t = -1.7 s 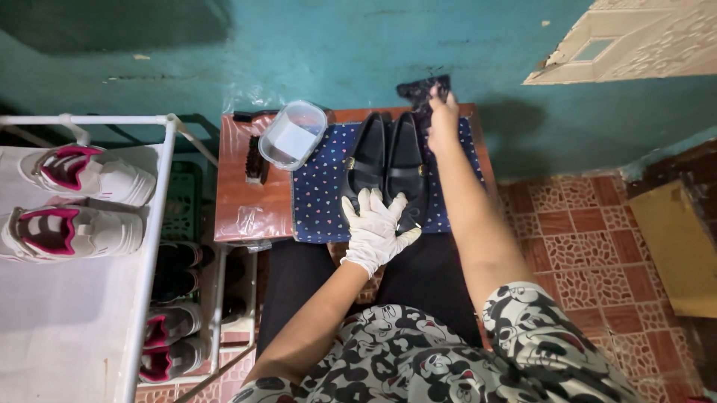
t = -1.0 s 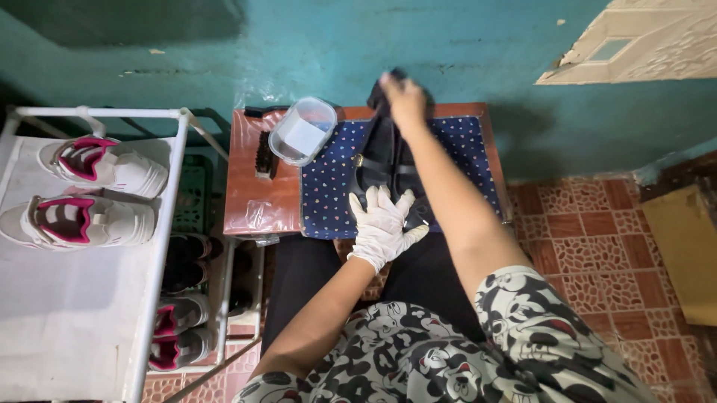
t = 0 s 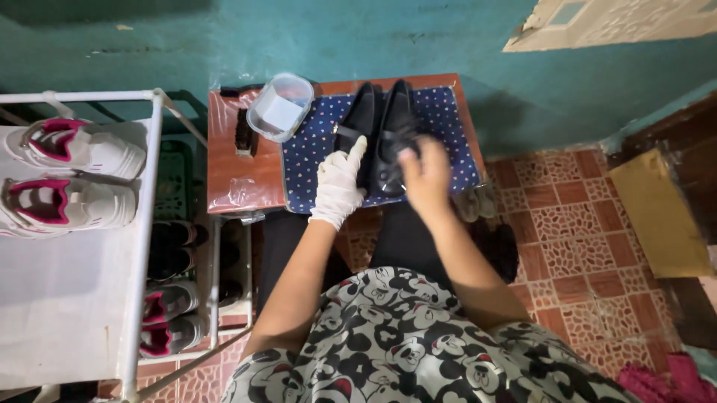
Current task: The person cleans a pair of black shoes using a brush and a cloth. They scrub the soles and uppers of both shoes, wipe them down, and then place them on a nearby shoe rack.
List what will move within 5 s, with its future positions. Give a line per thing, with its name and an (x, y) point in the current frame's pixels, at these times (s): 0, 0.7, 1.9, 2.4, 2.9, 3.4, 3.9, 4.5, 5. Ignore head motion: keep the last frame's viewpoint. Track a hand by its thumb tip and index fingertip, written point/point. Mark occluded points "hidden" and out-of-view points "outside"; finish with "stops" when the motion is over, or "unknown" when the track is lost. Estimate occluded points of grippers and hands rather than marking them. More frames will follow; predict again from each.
black Mary Jane shoe: (356, 130) (328, 132) (329, 138) (324, 132) (323, 135) (341, 118) (354, 124) stops
black Mary Jane shoe: (397, 131) (416, 122) (417, 123) (417, 123) (417, 123) (417, 123) (417, 123) (408, 134) (422, 134)
dark patterned cloth: (399, 151) (404, 136) (321, 78) (333, 111) (346, 148) (400, 183) (381, 181) (374, 173) (409, 93)
left hand: (366, 194)/(361, 138) (338, 163)/(321, 131) (316, 153)/(314, 131) (315, 147)/(310, 125) (310, 149)/(300, 125) (371, 160)/(367, 134) (398, 196)/(386, 151) (383, 170)/(372, 146) (404, 98)/(414, 80)
right hand: (402, 152)/(416, 138) (402, 116)/(417, 107) (335, 97)/(313, 80) (348, 155)/(341, 140) (338, 173)/(327, 149) (404, 183)/(406, 161) (402, 157)/(400, 155) (416, 161)/(416, 148) (426, 156)/(425, 151)

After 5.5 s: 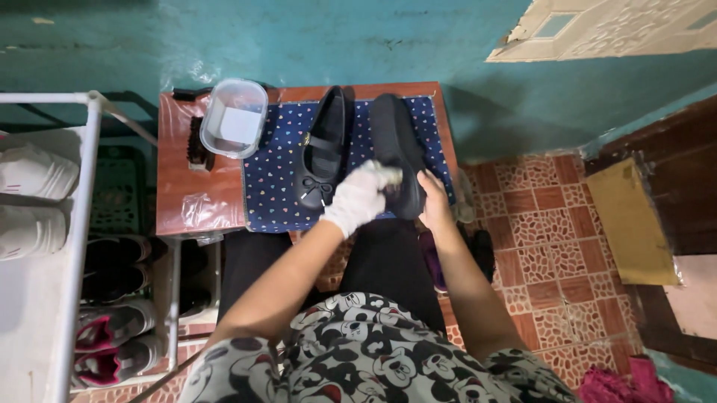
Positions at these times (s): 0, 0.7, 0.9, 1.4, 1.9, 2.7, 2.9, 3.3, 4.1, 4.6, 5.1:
dark patterned cloth: (391, 184) (393, 220) (376, 149) (382, 174) (370, 214) (372, 180) (373, 213) (374, 166) (371, 199) (371, 196) (372, 191)
left hand: (384, 184)/(401, 173) (395, 218)/(401, 205) (377, 160)/(385, 148) (383, 187)/(388, 178) (372, 216)/(372, 209) (370, 179)/(373, 181) (363, 215)/(376, 210) (369, 179)/(382, 166) (372, 196)/(371, 202) (362, 190)/(364, 186) (374, 192)/(370, 196)

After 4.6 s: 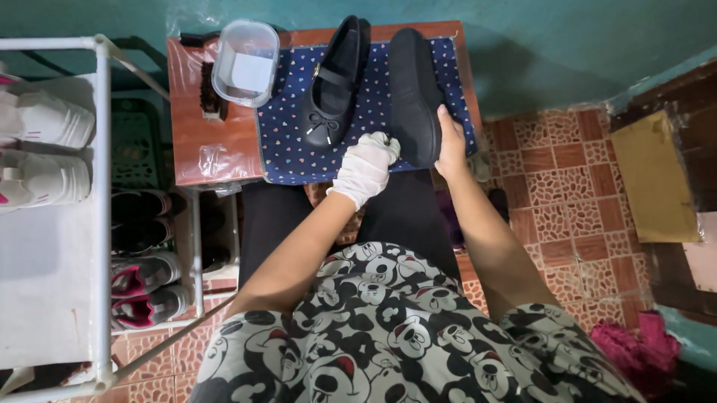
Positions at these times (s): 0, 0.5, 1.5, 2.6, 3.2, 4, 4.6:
black Mary Jane shoe: (416, 97) (415, 100) (416, 101) (424, 97) (426, 99) (411, 98) (383, 97)
dark patterned cloth: (388, 142) (387, 140) (384, 154) (398, 113) (399, 135) (379, 176) (348, 138)
left hand: (378, 136)/(380, 133) (390, 141)/(386, 146) (382, 155)/(392, 149) (391, 118)/(404, 96) (397, 132)/(406, 116) (379, 171)/(391, 155) (352, 141)/(349, 111)
right hand: (440, 103)/(426, 119) (443, 103)/(431, 121) (442, 105)/(425, 118) (450, 101)/(435, 103) (448, 100)/(433, 103) (436, 98)/(428, 111) (377, 118)/(382, 112)

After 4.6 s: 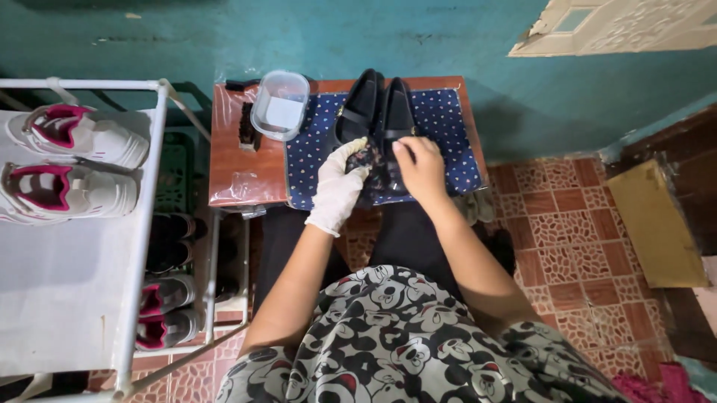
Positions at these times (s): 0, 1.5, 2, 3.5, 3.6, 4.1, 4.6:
dark patterned cloth: (367, 163) (417, 153) (440, 165) (362, 183) (369, 182) (391, 172) (426, 169)
left hand: (371, 166)/(369, 141) (399, 210)/(402, 166) (394, 208)/(401, 165) (362, 189)/(342, 145) (363, 189)/(341, 143) (374, 193)/(345, 142) (411, 205)/(397, 159)
right hand: (393, 148)/(397, 143) (425, 152)/(419, 136) (443, 164)/(443, 150) (371, 188)/(361, 182) (377, 184)/(367, 178) (396, 171)/(389, 159) (424, 169)/(421, 156)

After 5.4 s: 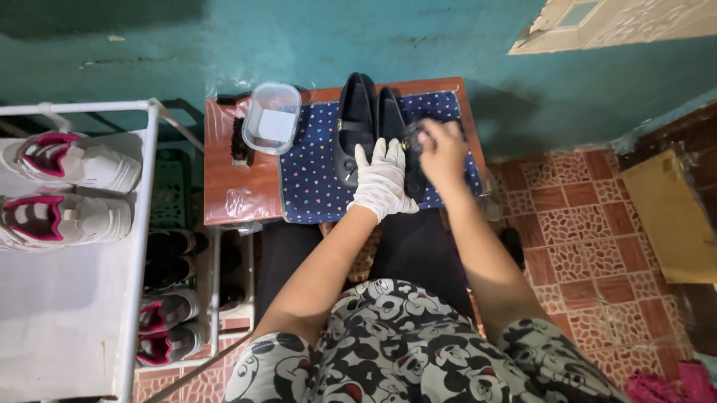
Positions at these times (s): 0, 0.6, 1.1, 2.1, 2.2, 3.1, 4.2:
dark patterned cloth: (417, 137) (416, 132) (409, 142) (422, 108) (421, 114) (424, 131) (392, 93)
right hand: (422, 138)/(422, 125) (420, 138)/(416, 127) (418, 146)/(413, 134) (424, 104)/(427, 92) (423, 113)/(425, 99) (431, 131)/(428, 118) (399, 89)/(405, 81)

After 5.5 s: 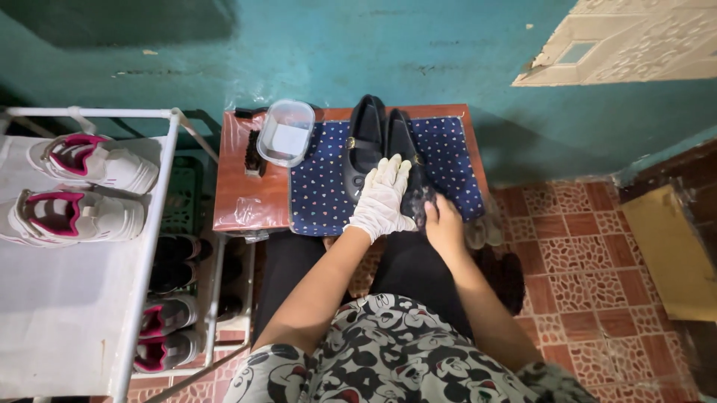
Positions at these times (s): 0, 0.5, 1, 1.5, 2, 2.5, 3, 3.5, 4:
black Mary Jane shoe: (365, 147) (365, 147) (365, 147) (365, 147) (365, 147) (365, 147) (365, 147) (365, 146) (364, 171)
black Mary Jane shoe: (407, 159) (403, 157) (404, 159) (403, 158) (409, 180) (404, 159) (406, 156) (402, 159) (399, 169)
dark patterned cloth: (418, 199) (421, 196) (439, 194) (433, 168) (363, 154) (426, 123) (441, 130) (434, 137) (434, 137)
left hand: (416, 232)/(406, 163) (419, 233)/(408, 162) (419, 233)/(407, 162) (419, 231)/(407, 164) (420, 231)/(408, 173) (419, 231)/(412, 164) (418, 224)/(413, 163) (376, 194)/(363, 167) (373, 217)/(366, 200)
right hand: (427, 202)/(434, 191) (435, 185)/(442, 173) (439, 194)/(444, 184) (439, 161)/(448, 148) (362, 147)/(360, 139) (429, 120)/(437, 108) (446, 126)/(462, 113) (390, 208)/(397, 189) (392, 202)/(395, 198)

